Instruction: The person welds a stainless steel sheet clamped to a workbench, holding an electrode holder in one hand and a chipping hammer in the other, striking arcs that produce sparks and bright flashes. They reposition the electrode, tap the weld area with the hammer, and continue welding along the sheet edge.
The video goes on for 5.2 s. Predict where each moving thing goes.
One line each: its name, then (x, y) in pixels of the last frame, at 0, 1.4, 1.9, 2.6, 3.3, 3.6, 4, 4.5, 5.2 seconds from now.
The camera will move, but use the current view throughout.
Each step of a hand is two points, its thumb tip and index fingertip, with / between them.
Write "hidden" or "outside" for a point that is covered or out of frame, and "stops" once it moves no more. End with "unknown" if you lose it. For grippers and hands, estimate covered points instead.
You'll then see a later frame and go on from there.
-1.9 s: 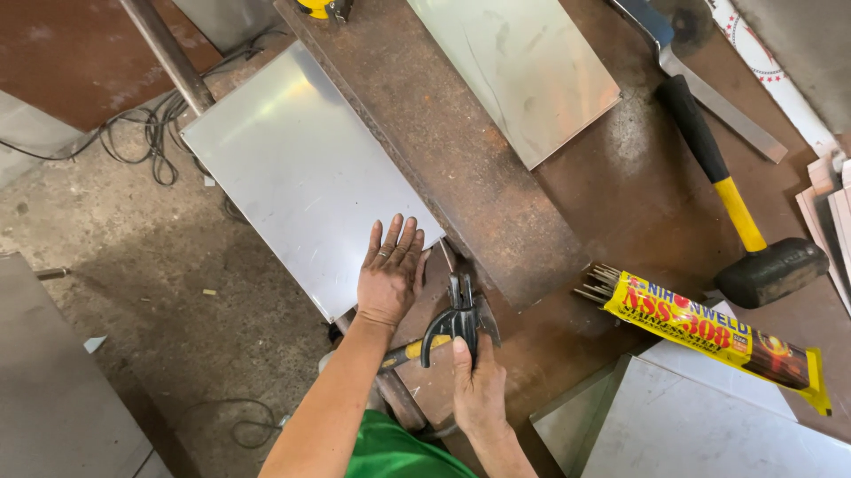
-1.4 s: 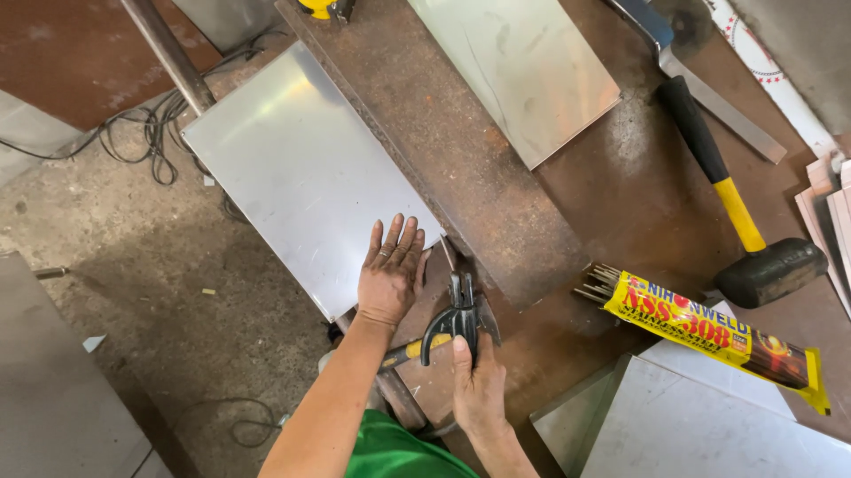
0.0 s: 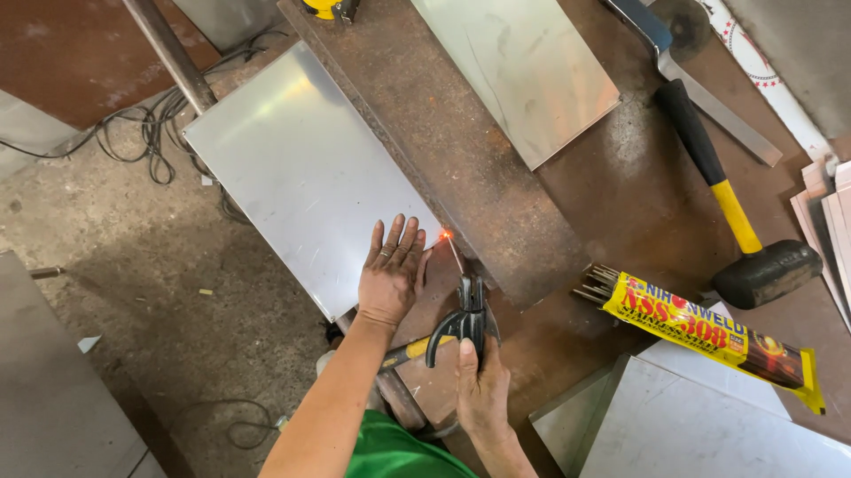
black electrode holder with welding rod: (471, 324) outside (589, 259) (560, 270) (553, 264) stops
left hand: (425, 253)/(419, 232) (448, 281)/(430, 244) (571, 133)/(556, 121) (635, 326)/(629, 304) (542, 297)/(524, 287) (541, 295)/(531, 284) (542, 293)/(533, 282) (537, 295)/(526, 282) (526, 301)/(507, 293)
right hand: (465, 343)/(463, 339) outside/(844, 471) (596, 286)/(580, 297) (567, 288)/(560, 295) (559, 280)/(553, 295) stops

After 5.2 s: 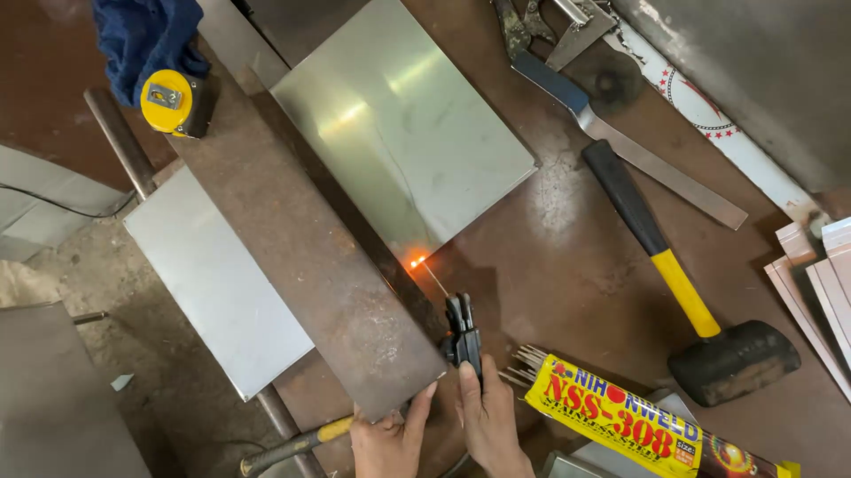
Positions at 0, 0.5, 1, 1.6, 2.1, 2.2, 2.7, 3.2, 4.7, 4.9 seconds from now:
black electrode holder with welding rod: (465, 345) (467, 348) (499, 354) (622, 355) (624, 377) (621, 367) (539, 316) (532, 302) (532, 279) (543, 275)
small chipping hammer with worn yellow and black handle: (326, 433) (326, 433) (326, 433) (337, 419) (386, 462) (363, 376) (394, 181) (395, 164) (410, 160) (421, 153)
left hand: (428, 391)/(410, 380) (427, 392)/(407, 373) (439, 415)/(426, 399) (385, 454)/(387, 437) (400, 465)/(397, 425) (421, 396)/(417, 354) (487, 186)/(457, 174) (484, 179)/(460, 167) (501, 169)/(474, 158) (511, 164)/(485, 155)
right hand: (465, 367)/(461, 376) (465, 369)/(463, 387) (500, 376)/(483, 378) (617, 381)/(579, 372) (626, 401)/(587, 387) (620, 393)/(582, 380) (537, 335)/(515, 341) (526, 321)/(507, 324) (527, 294)/(510, 303) (534, 292)/(516, 300)

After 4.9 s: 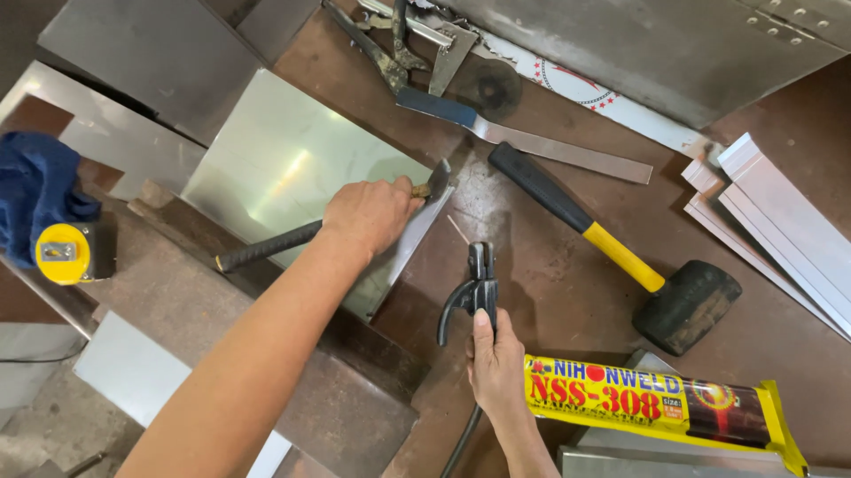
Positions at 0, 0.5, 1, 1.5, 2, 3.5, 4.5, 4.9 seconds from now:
black electrode holder with welding rod: (484, 296) (471, 294) (468, 295) (467, 292) (475, 297) outside outside outside
small chipping hammer with worn yellow and black handle: (332, 224) (330, 227) (329, 228) (329, 228) (329, 229) outside outside outside
left hand: (418, 207)/(393, 205) (416, 207)/(391, 203) (416, 209)/(391, 204) (414, 208)/(390, 204) (396, 207)/(392, 202) outside (245, 477)/(230, 462) (248, 474)/(229, 463)
right hand: (479, 316)/(469, 328) (468, 313)/(460, 316) (465, 312)/(458, 316) (464, 311)/(456, 318) (473, 315)/(463, 317) outside outside outside

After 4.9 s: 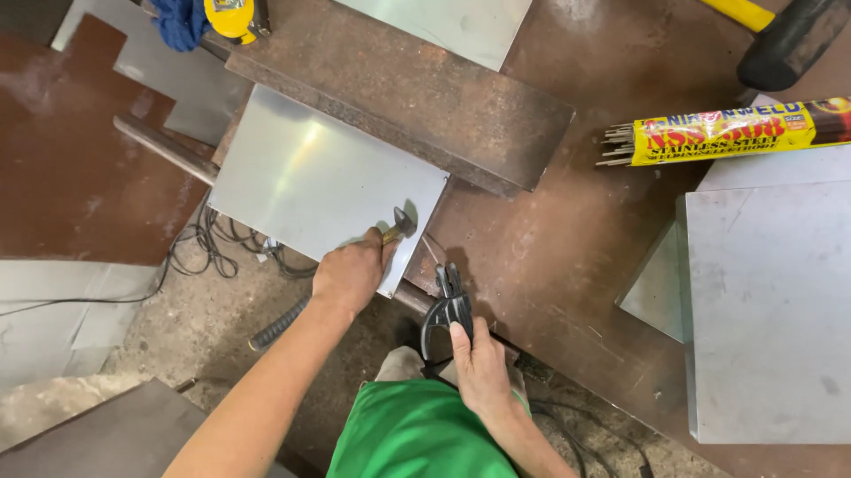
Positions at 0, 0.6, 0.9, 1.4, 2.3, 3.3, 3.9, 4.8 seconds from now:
black electrode holder with welding rod: (455, 309) (453, 309) (452, 308) (453, 308) (578, 302) (571, 119) (556, 112) (550, 112)
small chipping hammer with worn yellow and black handle: (332, 280) (332, 283) (332, 282) (333, 281) (344, 295) (409, 37) (412, 51) (408, 57)
left hand: (395, 242)/(371, 245) (395, 245)/(371, 246) (396, 245)/(371, 246) (394, 249)/(370, 248) (397, 245)/(376, 250) (501, 21)/(467, 32) (497, 31)/(468, 40) (487, 41)/(463, 48)
right hand: (458, 327)/(465, 334) (456, 326)/(467, 335) (454, 324)/(464, 332) (455, 325)/(461, 327) (576, 322)/(552, 321) (578, 130)/(574, 152) (559, 124)/(555, 140) (555, 122)/(550, 143)

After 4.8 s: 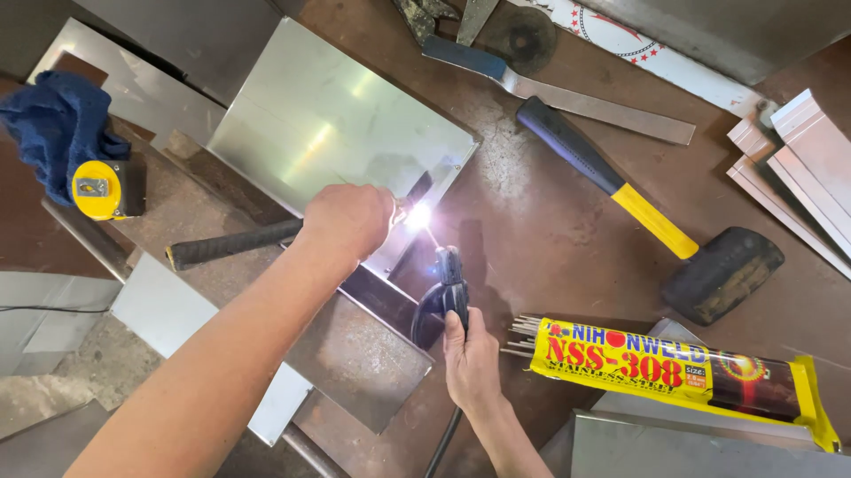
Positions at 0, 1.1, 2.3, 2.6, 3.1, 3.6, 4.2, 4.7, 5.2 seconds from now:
black electrode holder with welding rod: (452, 296) (538, 449) outside outside (80, 442) (78, 406) (109, 416) (104, 402) (97, 386)
small chipping hammer with worn yellow and black handle: (303, 227) (38, 411) outside outside (112, 296) (152, 325) (187, 357) (146, 327) (119, 312)
left hand: (394, 217)/(372, 214) (120, 353)/(89, 353) (12, 395)/(16, 391) (36, 344)/(52, 324) (151, 343)/(159, 316) (177, 377)/(185, 346) (211, 411)/(219, 382) (180, 378)/(187, 351) (152, 363)/(159, 336)
right hand: (450, 315)/(449, 325) outside/(495, 447) outside outside (59, 446)/(67, 434) (50, 411)/(77, 399) (82, 421)/(100, 404) (79, 408)/(95, 391) (69, 392)/(95, 381)

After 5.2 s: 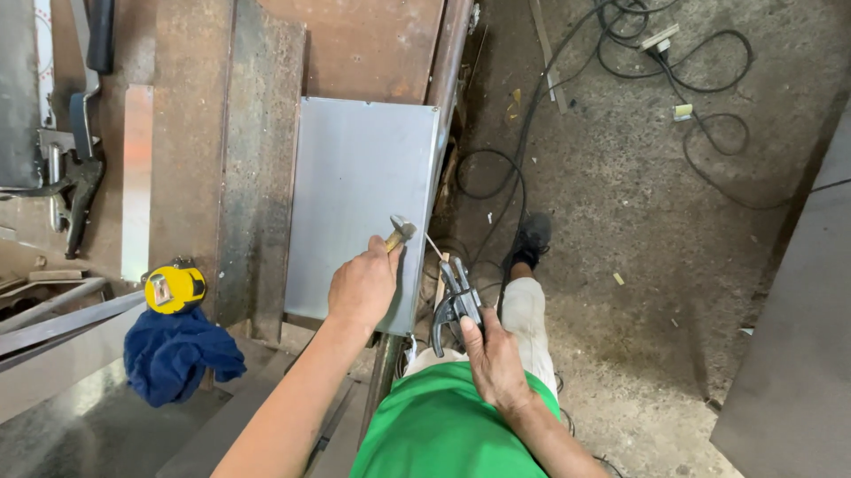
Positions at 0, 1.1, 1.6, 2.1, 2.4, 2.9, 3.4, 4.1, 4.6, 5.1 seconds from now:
black electrode holder with welding rod: (464, 304) (462, 305) (460, 303) (461, 303) (461, 303) (460, 304) (467, 300) (475, 247) (465, 240) (466, 239)
small chipping hammer with worn yellow and black handle: (356, 295) (355, 300) (355, 300) (355, 299) (355, 298) (355, 301) (355, 300) (360, 237) stops
left hand: (399, 249)/(379, 259) (401, 255)/(380, 264) (400, 255)/(380, 265) (401, 255)/(380, 264) (400, 257)/(379, 265) (390, 267)/(378, 263) (402, 254)/(381, 265) (407, 191)/(386, 204) stops
right hand: (467, 319)/(473, 316) (465, 319)/(471, 316) (463, 317)/(469, 315) (463, 317)/(470, 319) (462, 316)/(469, 320) (463, 322)/(469, 322) (469, 316)/(476, 311) (477, 263)/(487, 261) (467, 250)/(479, 252) (466, 250)/(477, 263)

